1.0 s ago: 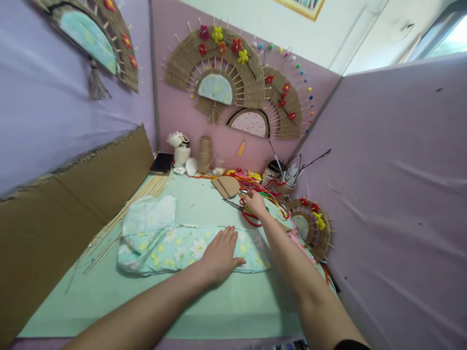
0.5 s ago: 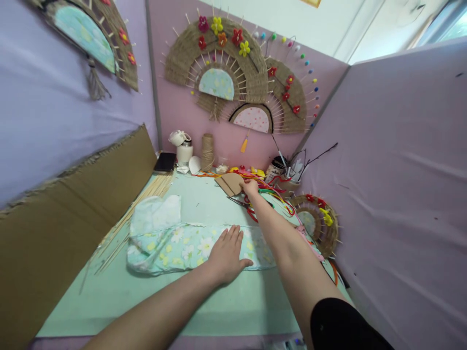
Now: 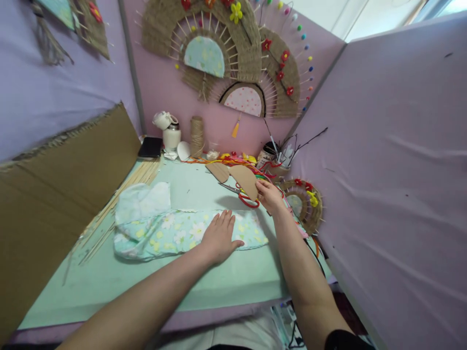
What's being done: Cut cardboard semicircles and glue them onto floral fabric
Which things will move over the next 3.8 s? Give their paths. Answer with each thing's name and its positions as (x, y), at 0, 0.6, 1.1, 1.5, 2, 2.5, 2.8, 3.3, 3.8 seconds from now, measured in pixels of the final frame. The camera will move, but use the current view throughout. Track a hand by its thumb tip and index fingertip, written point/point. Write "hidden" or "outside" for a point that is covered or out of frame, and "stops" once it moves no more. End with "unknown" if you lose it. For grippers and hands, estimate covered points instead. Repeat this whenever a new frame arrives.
brown cardboard semicircle: (244, 180) (247, 218) (244, 229) stops
left hand: (243, 241)/(234, 216) (220, 206)/(219, 201) (227, 213)/(224, 210) (226, 219)/(226, 214) (230, 229)/(230, 218) (238, 247)/(239, 222) (238, 239)/(238, 221) (236, 237)/(238, 225) (233, 239)/(237, 228)
right hand: (254, 182)/(253, 182) (255, 211)/(253, 210) (249, 221)/(251, 220) (249, 221)/(251, 221) (248, 228)/(247, 218) (257, 205)/(259, 207) (265, 221)/(267, 226) (271, 235)/(271, 241) (269, 231)/(270, 231)

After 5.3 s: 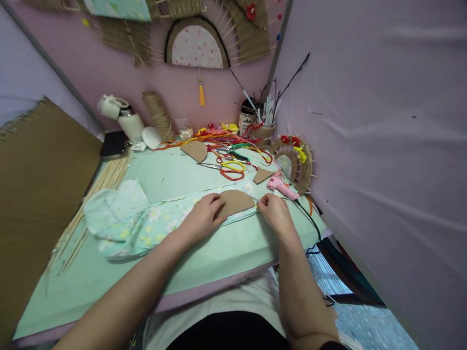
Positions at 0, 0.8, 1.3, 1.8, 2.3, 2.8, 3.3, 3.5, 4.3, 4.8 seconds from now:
scissors with red and yellow handles: (224, 168) (224, 168) (224, 168) (223, 168) (228, 170) (285, 192) (272, 199) (263, 205) (239, 283) (222, 270)
left hand: (224, 216)/(226, 204) (227, 215)/(229, 202) (226, 216)/(228, 203) (226, 216)/(227, 204) (226, 216)/(227, 206) (227, 215)/(229, 205) (228, 214)/(229, 203) (229, 214)/(230, 204) (197, 231)/(201, 232) (199, 229)/(203, 231)
right hand: (260, 204)/(258, 206) (249, 201)/(245, 194) (252, 193)/(251, 188) (237, 171)/(232, 169) (231, 175)/(238, 169) (282, 206)/(285, 200) (273, 222)/(274, 213) (263, 228)/(264, 219) (229, 289)/(236, 296) (212, 266)/(219, 281)

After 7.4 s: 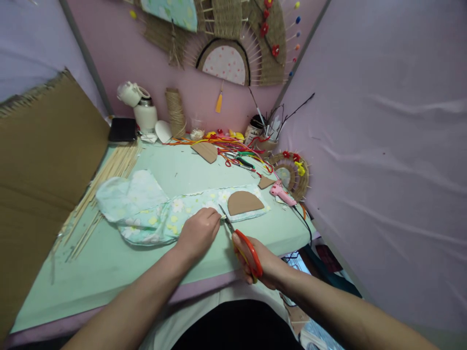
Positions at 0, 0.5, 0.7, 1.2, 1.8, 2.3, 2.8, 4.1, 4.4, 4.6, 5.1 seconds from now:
scissors with red and yellow handles: (239, 241) (237, 237) (234, 233) (232, 227) (231, 226) (229, 221) (230, 221) (235, 222) (258, 207) (272, 173) (264, 164)
long mint floral fabric: (159, 213) (159, 214) (159, 213) (158, 213) (158, 214) (159, 214) (158, 215) (151, 216) (142, 215) (103, 206) (95, 208)
small rectangular floral fabric piece: hidden hidden hidden hidden hidden hidden hidden (240, 204) (240, 204) (240, 204) (251, 202)
left hand: (218, 218)/(220, 221) (218, 217)/(219, 220) (218, 217)/(220, 220) (218, 218)/(220, 220) (218, 217)/(220, 222) (218, 218)/(220, 222) (217, 218)/(219, 222) (209, 218)/(212, 220) (189, 208)/(191, 207) (156, 201)/(156, 203) (245, 204)/(238, 194)
right hand: (232, 230)/(235, 249) (233, 222)/(232, 246) (230, 219)/(230, 242) (225, 218)/(229, 237) (225, 212)/(227, 233) (221, 211)/(227, 230) (222, 206)/(223, 227) (229, 209)/(232, 233) (259, 196)/(256, 222) (279, 160)/(265, 182) (261, 158)/(259, 168)

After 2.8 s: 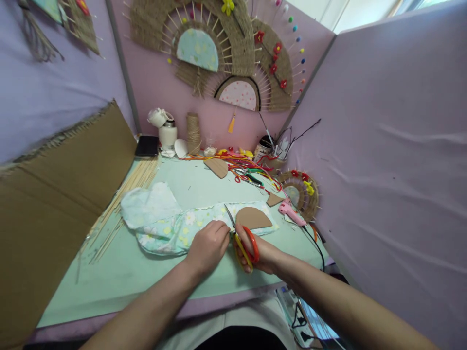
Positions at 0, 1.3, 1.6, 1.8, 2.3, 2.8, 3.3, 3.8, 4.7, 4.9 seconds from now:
brown cardboard semicircle: (253, 218) (253, 218) (253, 218) (253, 218) (261, 216) (253, 218) (254, 217) (205, 162) (191, 169) (191, 168)
scissors with red and yellow handles: (240, 236) (245, 238) (268, 224) (282, 191) (274, 182) (274, 182) (277, 181) (272, 185) (249, 207) (249, 207)
long mint floral fabric: (173, 225) (166, 225) (158, 224) (125, 213) (118, 215) stops
small rectangular floral fabric piece: hidden (250, 220) (250, 220) (250, 220) (261, 218) (257, 220) (258, 219) (216, 169) (201, 176) (201, 175)
left hand: (228, 232)/(230, 236) (220, 231)/(223, 234) (202, 220)/(203, 220) (172, 211)/(171, 213) (255, 221)/(247, 210) (256, 216)/(247, 197) (258, 218)/(250, 208) (202, 162)/(208, 163) (190, 170)/(190, 165) (191, 171)/(191, 165)
right hand: (233, 220)/(233, 242) (240, 224)/(242, 249) (270, 213)/(266, 239) (289, 180)/(275, 200) (271, 176)/(269, 185) (270, 177)/(269, 186) (273, 176)/(272, 185) (277, 179)/(262, 188) (257, 197)/(243, 215) (255, 197)/(243, 216)

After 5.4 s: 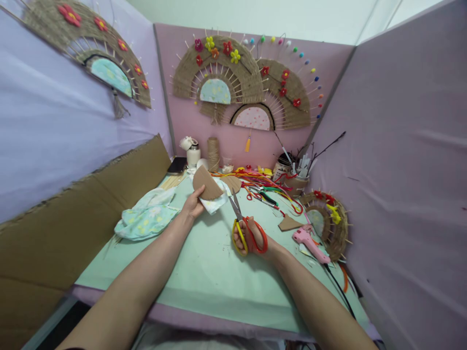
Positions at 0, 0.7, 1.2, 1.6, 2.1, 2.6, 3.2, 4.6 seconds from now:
brown cardboard semicircle: (207, 184) (214, 189) (212, 188) (214, 190) (213, 189) (213, 189) (207, 186) (209, 189)
left hand: (206, 187)/(207, 181) (213, 191)/(211, 180) (212, 189)/(210, 180) (214, 192)/(210, 181) (213, 191)/(209, 181) (213, 191)/(211, 183) (207, 188)/(205, 181) (209, 190)/(208, 182)
right hand: (249, 214)/(237, 232) (264, 207)/(241, 224) (254, 211)/(239, 229) (255, 207)/(241, 226) (252, 210)/(245, 229) (258, 208)/(244, 228) (257, 214)/(239, 231) (257, 208)/(245, 231)

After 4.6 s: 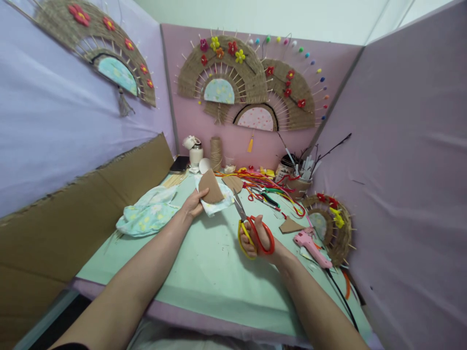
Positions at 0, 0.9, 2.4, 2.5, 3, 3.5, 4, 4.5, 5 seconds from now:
brown cardboard semicircle: (210, 188) (218, 193) (218, 194) (218, 195) (227, 200) (226, 201) (221, 199) (219, 201) (223, 207)
small rectangular floral fabric piece: (215, 194) (223, 199) (223, 201) (223, 202) (230, 205) (229, 205) (224, 203) (223, 206) (227, 210)
left hand: (210, 189)/(209, 181) (218, 195)/(217, 183) (217, 196)/(217, 186) (218, 198)/(219, 188) (226, 201)/(225, 190) (225, 202)/(225, 191) (220, 201)/(221, 189) (218, 202)/(220, 191) (221, 209)/(226, 197)
right hand: (257, 209)/(245, 232) (257, 209)/(243, 228) (260, 208)/(242, 230) (261, 208)/(242, 230) (266, 210)/(245, 225) (260, 210)/(247, 227) (267, 210)/(245, 227) (263, 207)/(243, 229) (268, 207)/(244, 225)

